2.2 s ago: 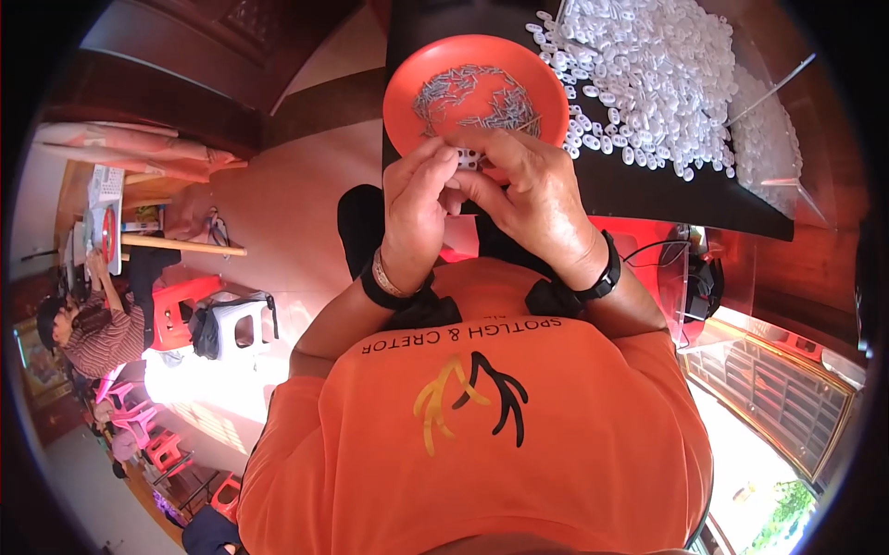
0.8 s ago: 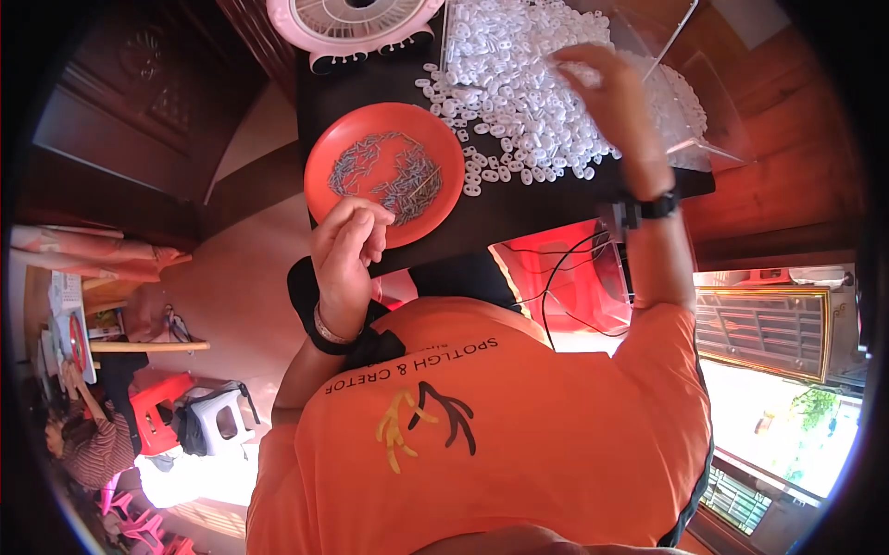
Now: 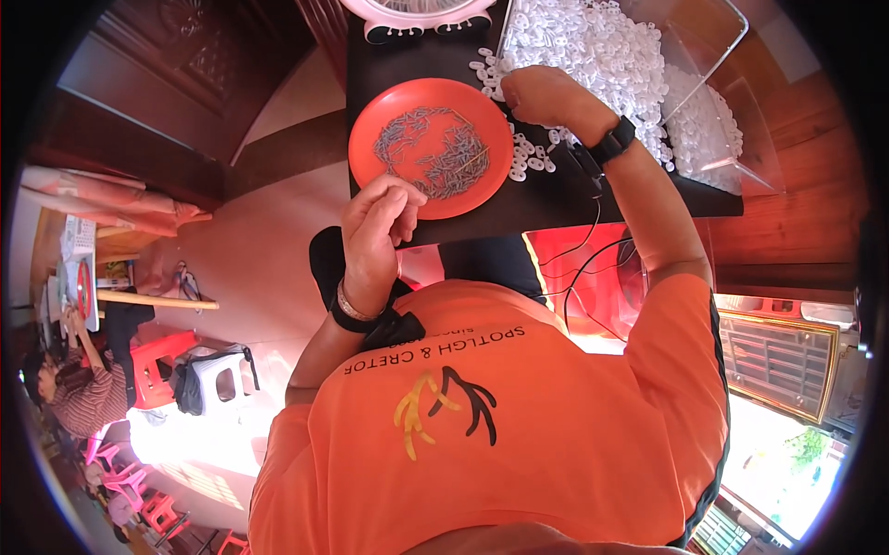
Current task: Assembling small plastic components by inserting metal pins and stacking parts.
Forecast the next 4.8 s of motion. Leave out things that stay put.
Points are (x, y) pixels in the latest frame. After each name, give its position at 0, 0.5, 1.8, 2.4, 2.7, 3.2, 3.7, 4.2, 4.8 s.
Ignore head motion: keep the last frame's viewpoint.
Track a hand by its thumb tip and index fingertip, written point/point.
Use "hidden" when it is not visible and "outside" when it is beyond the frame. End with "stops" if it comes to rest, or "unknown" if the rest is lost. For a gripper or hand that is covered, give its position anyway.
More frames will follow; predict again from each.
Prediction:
small white plastic part with holes: hidden (463, 153) (372, 184) (358, 166) (380, 181) (394, 199) (360, 173) (397, 162) (436, 167)
thin metal pin: hidden hidden hidden hidden hidden hidden (461, 129) (445, 138) hidden
left hand: (395, 190)/(420, 201) (420, 177)/(438, 185) (365, 183)/(379, 195) (353, 169)/(362, 168) (374, 185)/(382, 180) (389, 201)/(395, 206) (354, 172)/(364, 180) (393, 162)/(396, 167) (429, 173)/(428, 173)
right hand: (523, 107)/(519, 102) (474, 144)/(462, 137) (438, 176)/(432, 166) (437, 136)/(431, 131) (434, 134)/(429, 129) (468, 141)/(467, 130) (475, 135)/(469, 128) (456, 137)/(457, 131) (442, 144)/(440, 139)

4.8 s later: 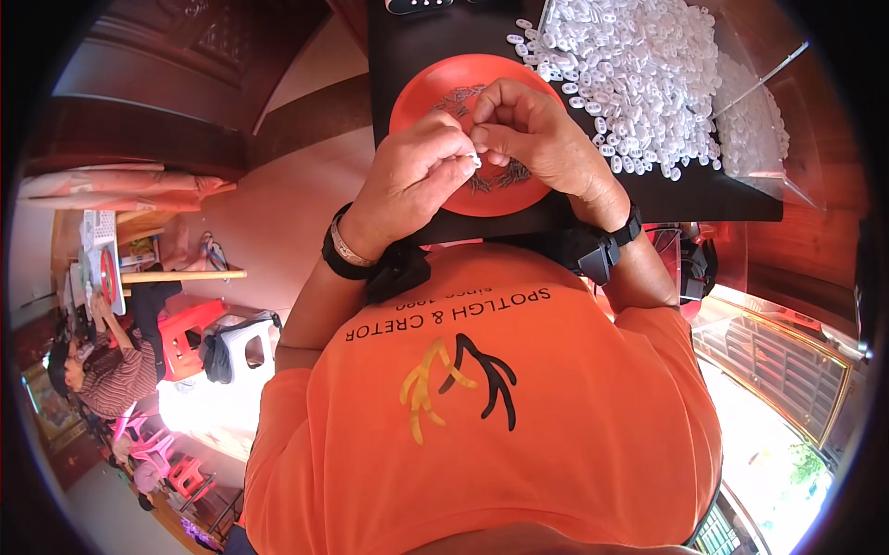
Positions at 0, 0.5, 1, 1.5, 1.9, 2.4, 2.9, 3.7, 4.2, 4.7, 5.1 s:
small white plastic part with holes: (474, 160) (469, 155) (451, 136) (441, 130) (453, 141) (455, 145) (457, 149) (427, 142) (434, 152) (471, 150) (462, 152)
thin metal pin: hidden hidden (461, 136) (468, 131) (463, 135) (462, 138) hidden hidden (443, 142) (479, 143) (469, 145)
white oval plastic cap: hidden hidden hidden hidden hidden hidden hidden hidden (581, 120) (509, 125) (479, 136)
left hand: (466, 167)/(465, 166) (462, 157)/(464, 161) (439, 134)/(454, 147) (435, 129)/(441, 146) (448, 142)/(449, 157) (451, 146)/(454, 160) (457, 152)/(454, 168) (418, 141)/(425, 158) (428, 152)/(432, 167) (469, 153)/(469, 170) (458, 155)/(459, 171)
right hand: (480, 134)/(477, 127) (474, 136)/(469, 127) (470, 145)/(463, 133) (478, 134)/(474, 129) (476, 137)/(468, 133) (473, 140)/(472, 136) (476, 147)/(477, 144) (599, 132)/(598, 122) (582, 122)/(586, 112) (524, 125)/(518, 115) (496, 136)/(488, 125)

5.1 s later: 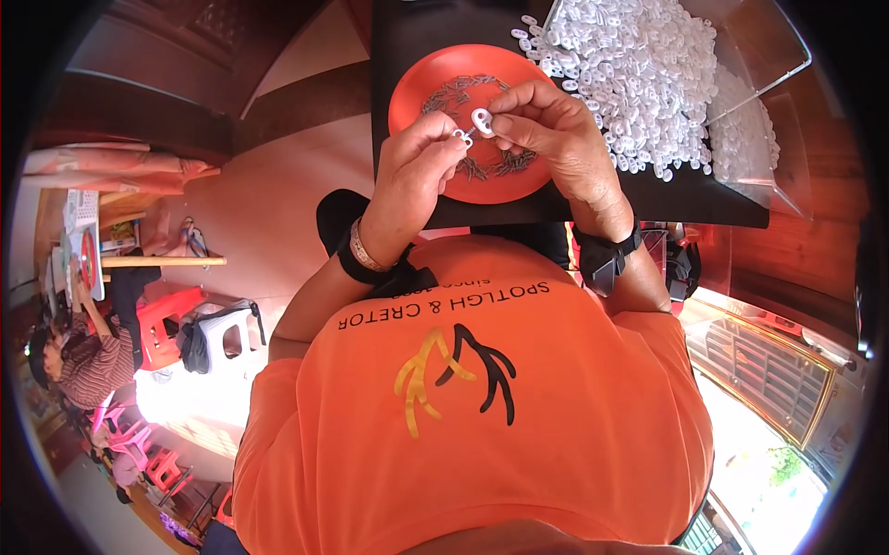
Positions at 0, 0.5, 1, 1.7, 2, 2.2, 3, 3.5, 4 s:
small white plastic part with holes: (463, 137) (463, 138) (463, 140) (464, 144) (467, 143) (469, 142) (499, 132) hidden hidden
white oval plastic cap: (482, 122) (468, 128) (465, 135) (464, 141) (467, 140) (469, 139) (499, 132) hidden hidden
left hand: (459, 140)/(459, 157) (462, 141)/(460, 160) (455, 133)/(466, 149) (443, 134)/(467, 143) (427, 136)/(456, 148) (441, 131)/(468, 139) (431, 137)/(456, 146) (224, 484)/(287, 328) outside
right hand: (498, 123)/(491, 112) (481, 141)/(478, 124) (471, 160)/(468, 129) (455, 158)/(456, 126) (452, 164)/(452, 129) (462, 160)/(475, 124) (505, 149)/(519, 122) (775, 117)/(787, 108) (613, 104)/(616, 93)

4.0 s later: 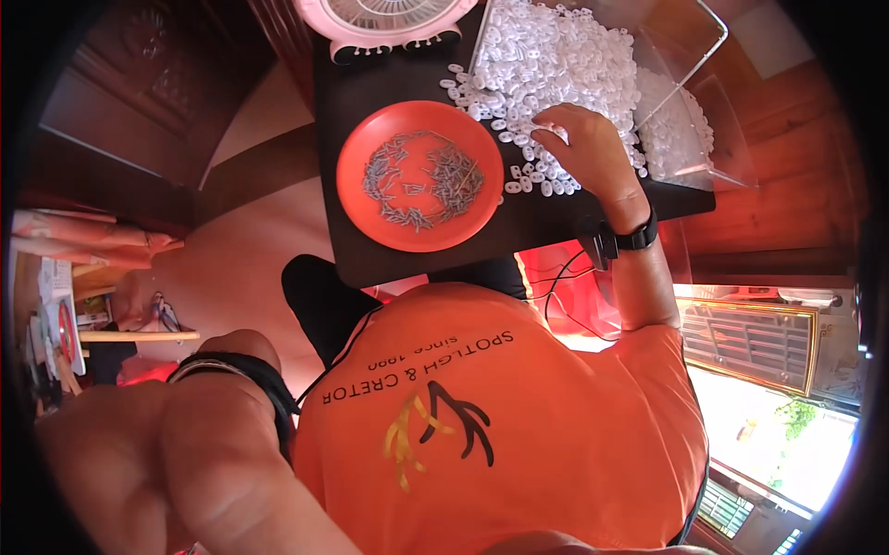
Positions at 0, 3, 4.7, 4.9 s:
right hand: (540, 134)/(542, 123) (502, 127)/(503, 120) (496, 119)/(492, 114) (501, 118)/(501, 115)

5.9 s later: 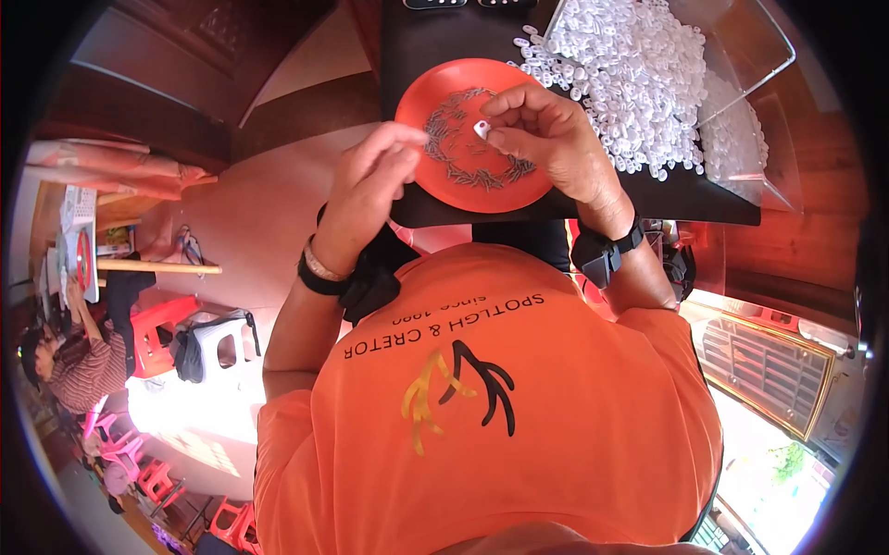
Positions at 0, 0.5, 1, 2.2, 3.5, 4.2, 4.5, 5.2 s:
small white plastic part with holes: (482, 129) (444, 135) (454, 124) (408, 154) (465, 146) (465, 148) (465, 149) hidden
left hand: (415, 153)/(424, 143) (442, 134)/(446, 147) (442, 118)/(455, 138) (398, 149)/(408, 167) (461, 149)/(466, 156) (464, 149)/(462, 159) (464, 151)/(460, 162) unknown
right hand: (496, 135)/(485, 114) (458, 151)/(454, 133) (469, 132)/(468, 118) (473, 173)/(466, 165) (482, 143)/(467, 135) (484, 142)/(486, 144) stops

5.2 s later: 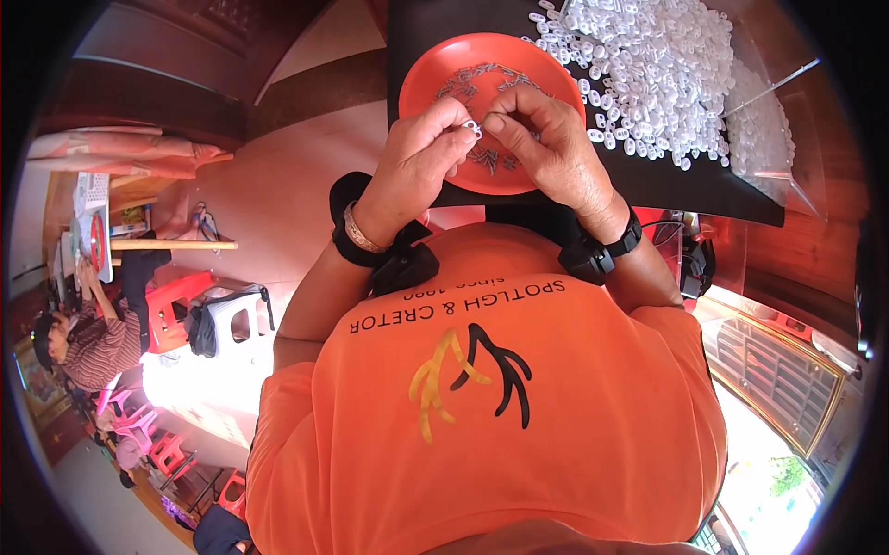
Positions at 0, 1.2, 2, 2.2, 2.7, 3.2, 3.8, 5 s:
thin metal pin: (481, 125) (472, 119) (469, 111) (468, 109) (454, 109) (469, 107) (470, 103) (480, 122)
white oval plastic cap: hidden hidden (497, 115) (480, 121) (476, 124) (482, 117) (492, 105) (491, 115)
right hand: (490, 122)/(494, 125) (564, 53)/(565, 43) (514, 107)/(497, 96) (493, 117)/(477, 104) (491, 126)/(482, 113) (492, 118)/(482, 104) (501, 105)/(490, 90) (502, 110)/(483, 100)

